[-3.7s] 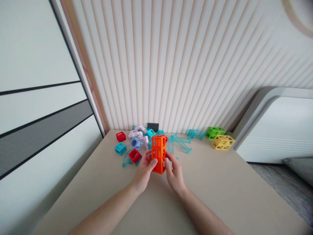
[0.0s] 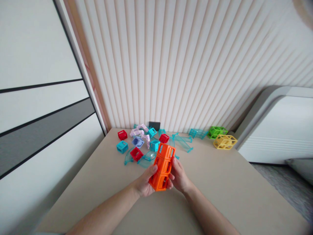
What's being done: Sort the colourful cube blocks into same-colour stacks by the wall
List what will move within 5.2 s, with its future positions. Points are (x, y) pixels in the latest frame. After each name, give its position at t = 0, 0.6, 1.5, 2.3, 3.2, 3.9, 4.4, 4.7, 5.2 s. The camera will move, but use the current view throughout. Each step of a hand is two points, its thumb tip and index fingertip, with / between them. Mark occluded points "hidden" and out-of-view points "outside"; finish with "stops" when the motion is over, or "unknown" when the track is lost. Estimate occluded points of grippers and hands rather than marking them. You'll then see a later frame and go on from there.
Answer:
orange cube stack: (162, 167) (161, 164) (157, 156) (158, 155) (159, 152) stops
left hand: (156, 165)/(169, 171) (157, 163)/(168, 167) (158, 160)/(163, 155) (161, 159)/(162, 152) (160, 156)/(159, 150) (160, 157)/(159, 150) (160, 158)/(155, 151) (159, 156)/(156, 152) (155, 154)/(156, 151)
right hand: (173, 157)/(162, 164) (171, 155)/(164, 167) (168, 155)/(162, 150) (163, 159)/(162, 149) (164, 158)/(164, 148) (164, 158)/(164, 148) (161, 161)/(163, 150) (161, 161)/(161, 152) (163, 159)/(162, 152)

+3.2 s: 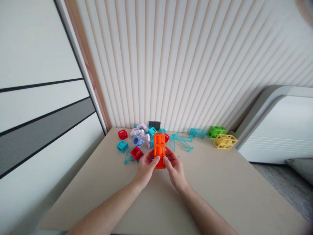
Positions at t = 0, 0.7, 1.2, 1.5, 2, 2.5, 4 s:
orange cube stack: (159, 151) (160, 151) (158, 149) (158, 150) (159, 150) (163, 149) (226, 157)
left hand: (160, 155)/(159, 149) (160, 156)/(159, 150) (160, 157)/(155, 150) (159, 155)/(156, 151) (155, 153)/(156, 150) (157, 157)/(158, 154) (165, 170)/(169, 172)
right hand: (164, 157)/(164, 147) (164, 157)/(164, 147) (161, 160)/(163, 149) (161, 160)/(161, 151) (163, 158)/(162, 151) (161, 160)/(163, 152) (222, 160)/(226, 161)

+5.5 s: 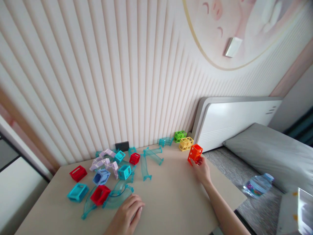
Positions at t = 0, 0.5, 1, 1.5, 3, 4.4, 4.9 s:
orange cube stack: (195, 155) (201, 154) (191, 157) (188, 157) (203, 153) (203, 153) (200, 153)
left hand: (140, 207)/(145, 208) (140, 207)/(145, 207) (139, 207)/(145, 207) (137, 210)/(144, 208) (102, 199)/(106, 193) unknown
right hand: (191, 159)/(196, 158) (198, 157)/(202, 156) (187, 162)/(190, 160) (183, 163)/(187, 160) (198, 162)/(203, 158) (177, 153)/(177, 148) unknown

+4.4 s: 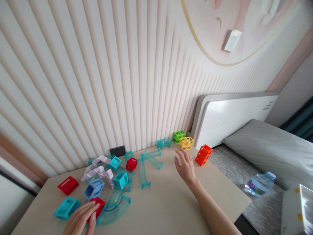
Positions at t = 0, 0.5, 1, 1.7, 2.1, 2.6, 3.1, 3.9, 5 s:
turquoise cube block: (67, 208) (67, 208) (67, 208) (67, 208) (67, 208) (67, 208) (66, 207) (98, 209) (108, 215)

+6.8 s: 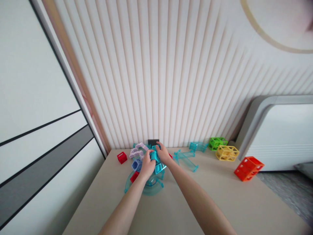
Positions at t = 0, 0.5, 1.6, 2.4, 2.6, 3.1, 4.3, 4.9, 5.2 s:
turquoise cube block: (154, 157) (157, 157) (159, 155) (158, 157) (160, 157) (160, 158) (148, 149) stops
turquoise cube block: (156, 148) (160, 146) (168, 143) (160, 143) (161, 143) (160, 142) (144, 137) stops
turquoise cube block: (160, 167) (160, 167) (160, 167) (160, 167) (160, 167) (160, 167) (160, 167) (157, 162) (157, 159)
left hand: (153, 160)/(154, 152) (154, 160)/(156, 152) (159, 152)/(158, 145) (156, 153)/(158, 144) (158, 155)/(160, 143) (159, 150)/(158, 144) (145, 142)/(144, 141) stops
right hand: (157, 145)/(155, 142) (163, 142)/(160, 144) (175, 144)/(172, 140) (169, 149)/(167, 139) (166, 150)/(167, 138) (165, 151)/(162, 140) (154, 168)/(156, 156) (157, 164)/(158, 162) (158, 162)/(159, 156)

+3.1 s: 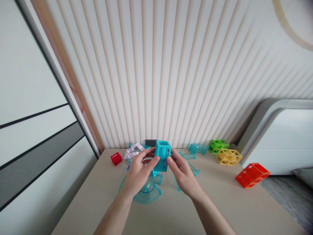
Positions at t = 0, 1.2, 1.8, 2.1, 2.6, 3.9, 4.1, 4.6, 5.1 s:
turquoise cube block: (160, 166) (146, 152) (144, 152) (145, 152) (151, 167) (167, 178) (165, 173) (166, 172) (169, 175)
turquoise cube block: (163, 149) (143, 141) (141, 140) (142, 140) (155, 152) (170, 162) (167, 158) (167, 157) (170, 159)
turquoise cube block: (156, 171) (156, 171) (154, 166) (155, 163) (175, 145) (173, 148) (168, 144) (168, 143) (171, 144)
left hand: (159, 156)/(158, 148) (142, 145)/(141, 143) (141, 144)/(142, 142) (142, 145)/(142, 142) (150, 154)/(153, 149) (168, 164)/(166, 154) (165, 160)/(162, 150) (164, 161)/(162, 145) (167, 163)/(166, 146)
right hand: (167, 158)/(163, 143) (151, 172)/(153, 158) (154, 168)/(156, 165) (156, 165)/(157, 159) (179, 147)/(176, 136) (177, 149)/(174, 139) (173, 152)/(169, 141) (172, 152)/(166, 146) (174, 150)/(168, 149)

